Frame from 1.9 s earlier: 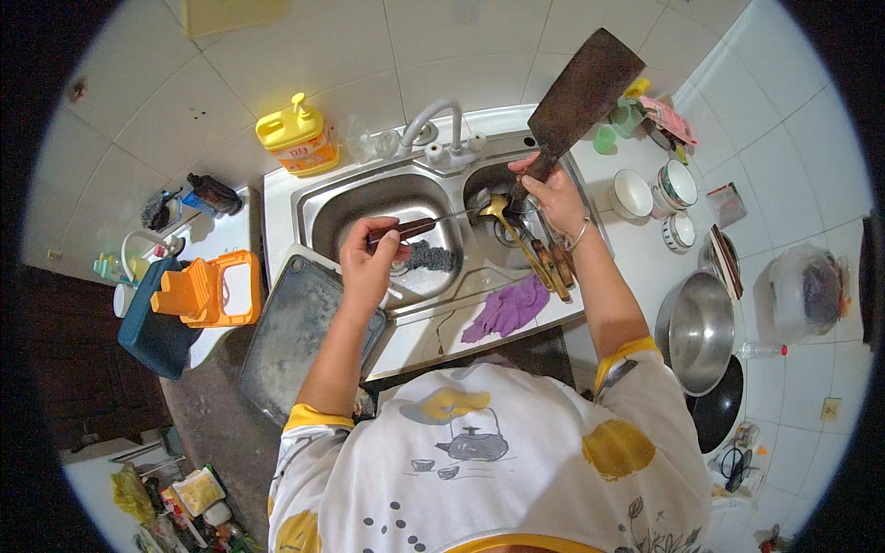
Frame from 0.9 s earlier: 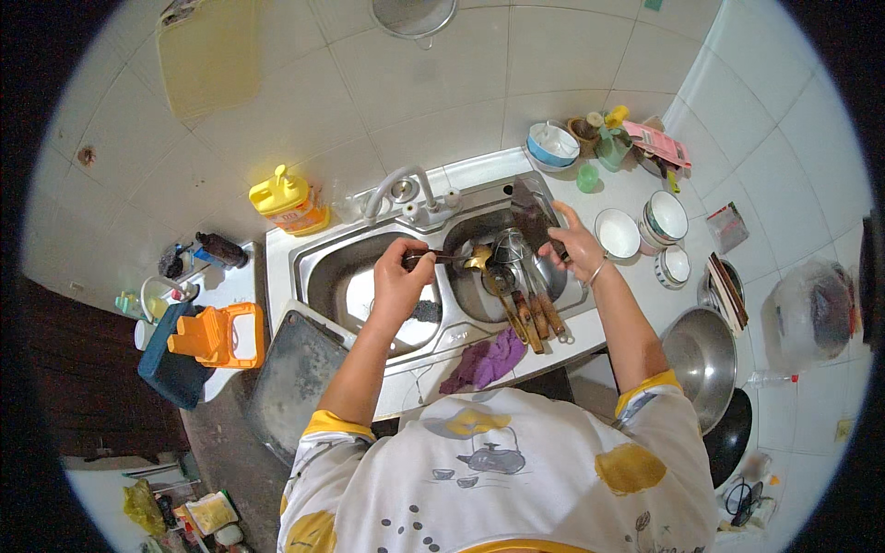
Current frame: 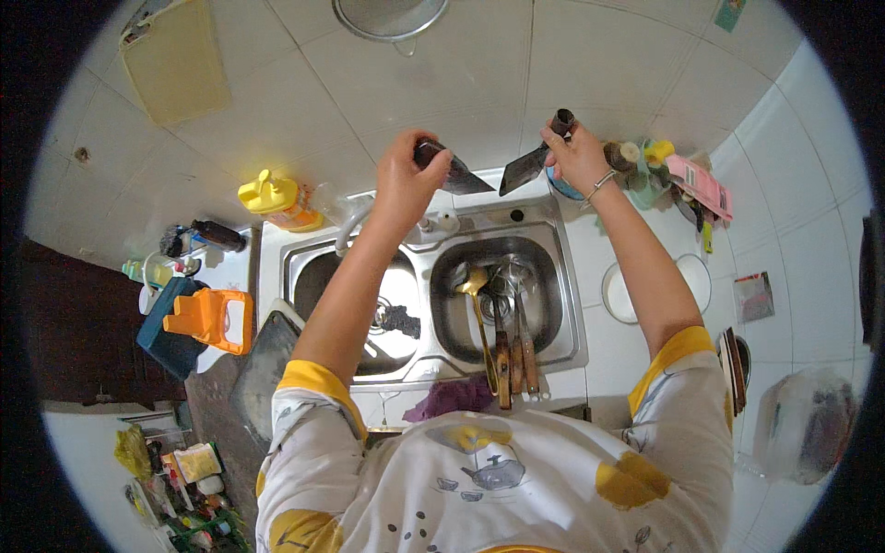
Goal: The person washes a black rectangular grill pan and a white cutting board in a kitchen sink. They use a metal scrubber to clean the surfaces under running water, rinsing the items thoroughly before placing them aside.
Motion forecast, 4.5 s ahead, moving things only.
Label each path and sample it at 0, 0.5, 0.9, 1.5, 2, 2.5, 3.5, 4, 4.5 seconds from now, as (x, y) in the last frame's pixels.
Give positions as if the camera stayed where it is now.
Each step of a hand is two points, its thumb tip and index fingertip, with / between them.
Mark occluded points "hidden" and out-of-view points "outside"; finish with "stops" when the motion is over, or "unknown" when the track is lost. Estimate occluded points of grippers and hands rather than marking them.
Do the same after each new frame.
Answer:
dark rusty cleaver: (527, 167) (503, 155) (497, 156) (500, 154) (502, 165) (502, 165) (506, 159) stops
knife with red-brown handle: (456, 173) (448, 156) (456, 153) (458, 160) (458, 171) (452, 169) (445, 161) stops
left hand: (447, 152)/(436, 144) (449, 117)/(436, 115) (458, 100)/(435, 101) (462, 109)/(443, 111) (465, 112)/(444, 115) (456, 114)/(437, 121) (371, 302)/(365, 286) (295, 348)/(289, 335) (266, 395)/(257, 383)
right hand: (541, 135)/(548, 136) (509, 110)/(521, 122) (502, 113)/(517, 116) (506, 115)/(526, 115) (508, 118)/(525, 119) (504, 121)/(520, 118) (501, 256)/(504, 253) (403, 320)/(405, 316) (396, 318)/(400, 308)

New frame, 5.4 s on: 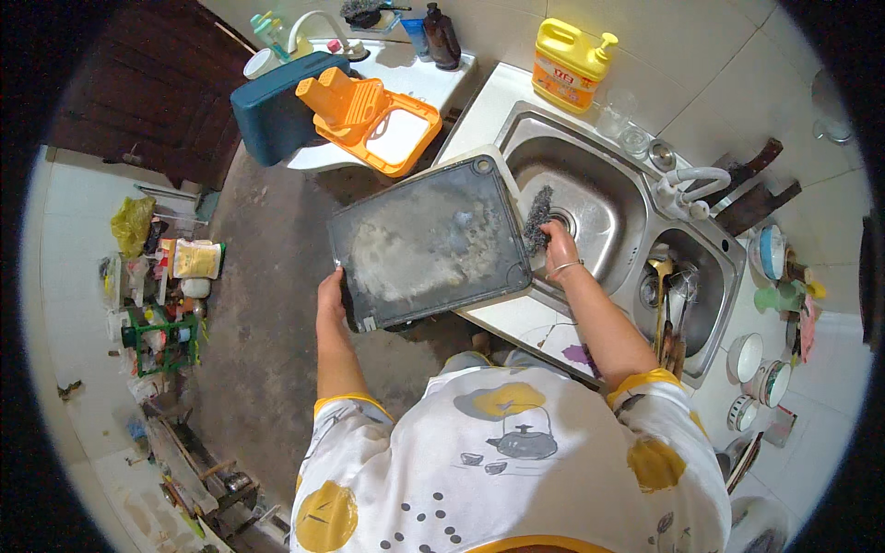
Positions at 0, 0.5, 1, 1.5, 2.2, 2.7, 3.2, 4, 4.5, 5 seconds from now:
steel wool scrubber: (538, 221) (544, 204) (626, 232) (661, 213) (651, 195) (663, 213) (618, 198) (607, 165) (559, 221) (603, 231)
black rectangular grill pan: (429, 243) (422, 244) (492, 215) (534, 210) (553, 207) (561, 225) stops
left hand: (341, 267)/(349, 272) (326, 277)/(328, 269) (415, 227)/(412, 191) (459, 227)/(458, 187) (476, 233)/(474, 193) (485, 234)/(486, 215) (492, 238)/(490, 231) (494, 237)/(493, 227) (486, 220)/(488, 218) (474, 212)/(472, 206)
right hand: (544, 224)/(541, 224) (548, 205)/(538, 207) (626, 235)/(623, 232) (661, 208)/(665, 213) (657, 184)/(671, 185) (649, 217)/(668, 211) (602, 203)/(606, 194) (594, 180)/(587, 173) (562, 242)/(560, 233) (597, 250)/(595, 237)

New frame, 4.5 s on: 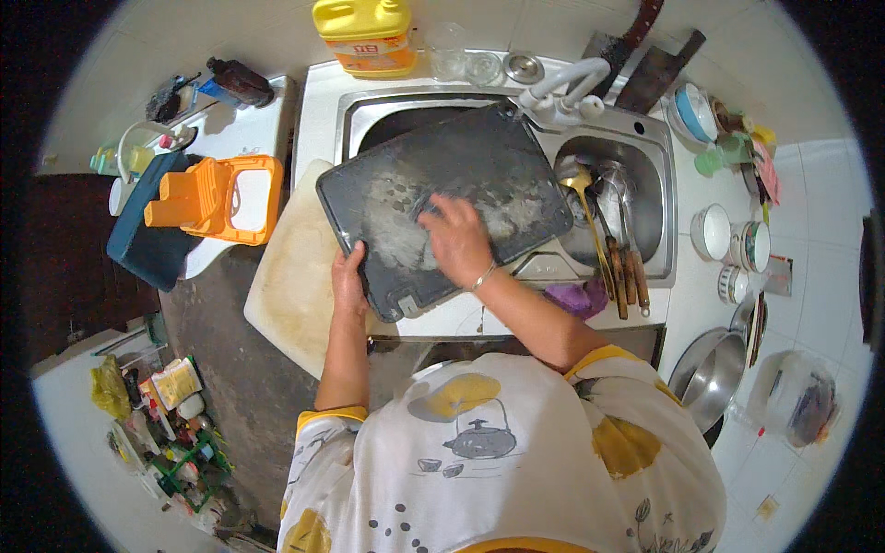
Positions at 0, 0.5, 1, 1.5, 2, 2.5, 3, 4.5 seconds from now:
steel wool scrubber: (430, 209) (482, 190) (531, 122) (533, 122) (534, 123) (535, 120) (502, 147) (497, 151)
black rectangular grill pan: (442, 207) (442, 204) (442, 202) (443, 201) (442, 202) (441, 203) (437, 203) (401, 216)
left hand: (363, 242)/(366, 235) (351, 237)/(349, 230) (347, 230)/(341, 226) (345, 225)/(334, 222) (342, 222)/(341, 216) (342, 219)/(341, 215) (344, 216)/(343, 216) (344, 277)/(324, 248)
right hand: (450, 221)/(444, 212) (494, 207)/(486, 195) (538, 104)/(548, 95) (537, 102)/(546, 103) (537, 104)/(546, 97) (536, 103)/(546, 97) (492, 164)/(502, 141) (484, 171)/(486, 153)

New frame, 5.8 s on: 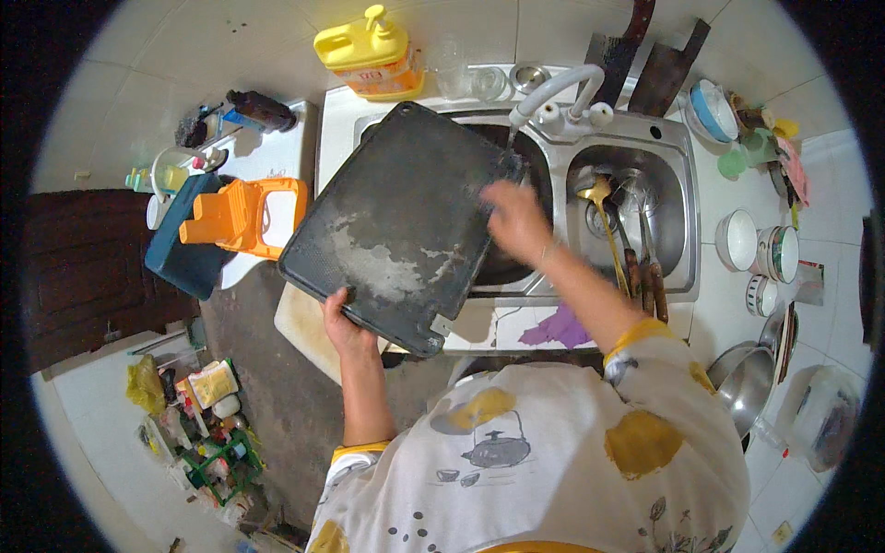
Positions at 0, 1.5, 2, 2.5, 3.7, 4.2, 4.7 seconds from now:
steel wool scrubber: (498, 191) (475, 150) (474, 200) (444, 243) (443, 222) (470, 144) (572, 198)
black rectangular grill pan: (401, 228) (411, 232) (419, 227) (421, 227) (425, 227) (429, 239) (452, 270)
left hand: (341, 293)/(337, 277) (363, 301)/(364, 290) (371, 297)/(366, 282) (372, 293)/(367, 278) (371, 292)/(370, 279) (369, 293)/(372, 281) (350, 296)/(362, 286)
right hand: (499, 218)/(487, 200) (472, 173)/(463, 161) (479, 225)/(469, 207) (469, 246)/(455, 235) (468, 227)/(456, 211) (477, 169)/(473, 157) (571, 178)/(569, 182)

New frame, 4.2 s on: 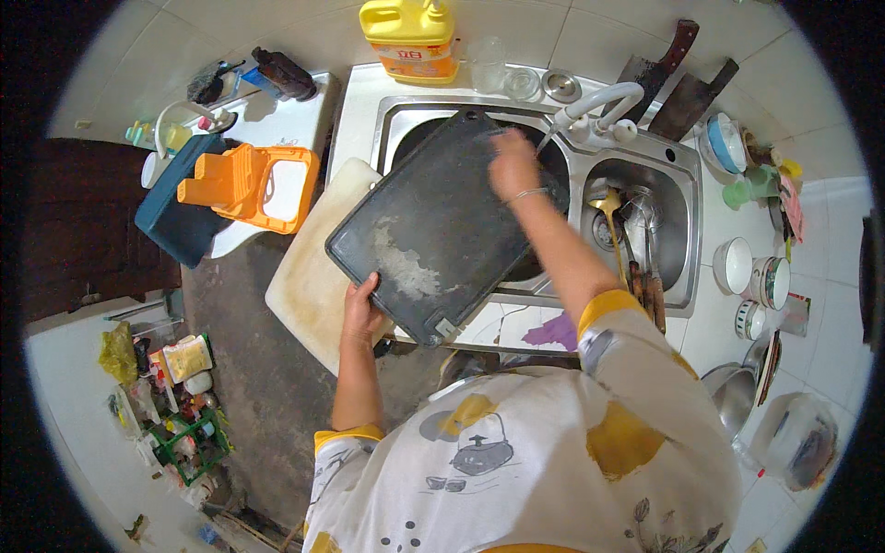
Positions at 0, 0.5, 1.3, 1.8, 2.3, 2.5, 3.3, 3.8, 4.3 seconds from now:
steel wool scrubber: (498, 140) (588, 206) (670, 323) (592, 316) (615, 265) (623, 283) (576, 249) (518, 166) (475, 189)
black rectangular grill pan: (442, 227) (464, 260) (561, 262) (524, 232) (498, 268) (503, 267) (445, 229) (438, 236) (430, 235)
left hand: (375, 274)/(378, 263) (356, 275)/(369, 267) (406, 197)/(453, 182) (445, 240)/(459, 230) (377, 257)/(410, 253) (365, 224)/(417, 227) (379, 290)/(386, 272) (399, 294)/(396, 275) (395, 303)/(386, 276)
right hand: (501, 164)/(499, 152) (591, 187)/(586, 191) (679, 280)/(665, 274) (614, 291)/(599, 286) (606, 215)/(583, 220) (618, 246)/(606, 244) (567, 228)/(574, 222) (516, 177)/(529, 157) (483, 210)/(481, 191)

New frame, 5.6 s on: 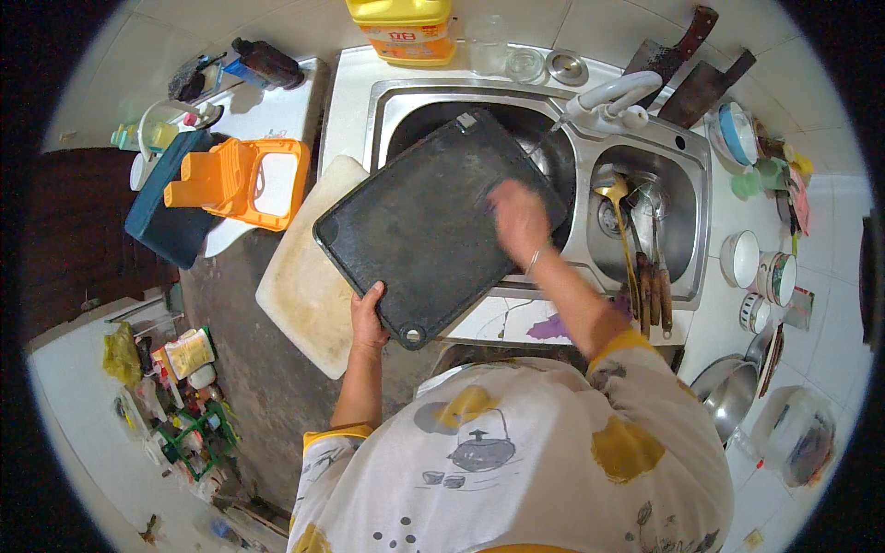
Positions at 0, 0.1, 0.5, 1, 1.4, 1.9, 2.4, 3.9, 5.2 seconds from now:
steel wool scrubber: (501, 194) (527, 159) (539, 187) (414, 178) (384, 196) (425, 145) (473, 115) (411, 214) (593, 247)
black rectangular grill pan: (438, 224) (435, 223) (436, 221) (436, 223) (437, 224) (435, 234) (435, 230) (438, 224) (461, 244)
left hand: (379, 284)/(381, 271) (378, 282)/(379, 269) (377, 281)/(380, 269) (378, 285)/(379, 272) (383, 285)/(383, 273) (385, 280)/(386, 271) (385, 280)/(385, 270) (376, 280)/(378, 271) (352, 248)/(371, 245)
right hand: (503, 206)/(499, 196) (519, 185)/(518, 178) (520, 213)/(522, 206) (434, 169)/(432, 165) (405, 189)/(403, 184) (430, 153)/(428, 152) (465, 123)/(466, 123) (438, 201)/(431, 196) (591, 230)/(588, 239)

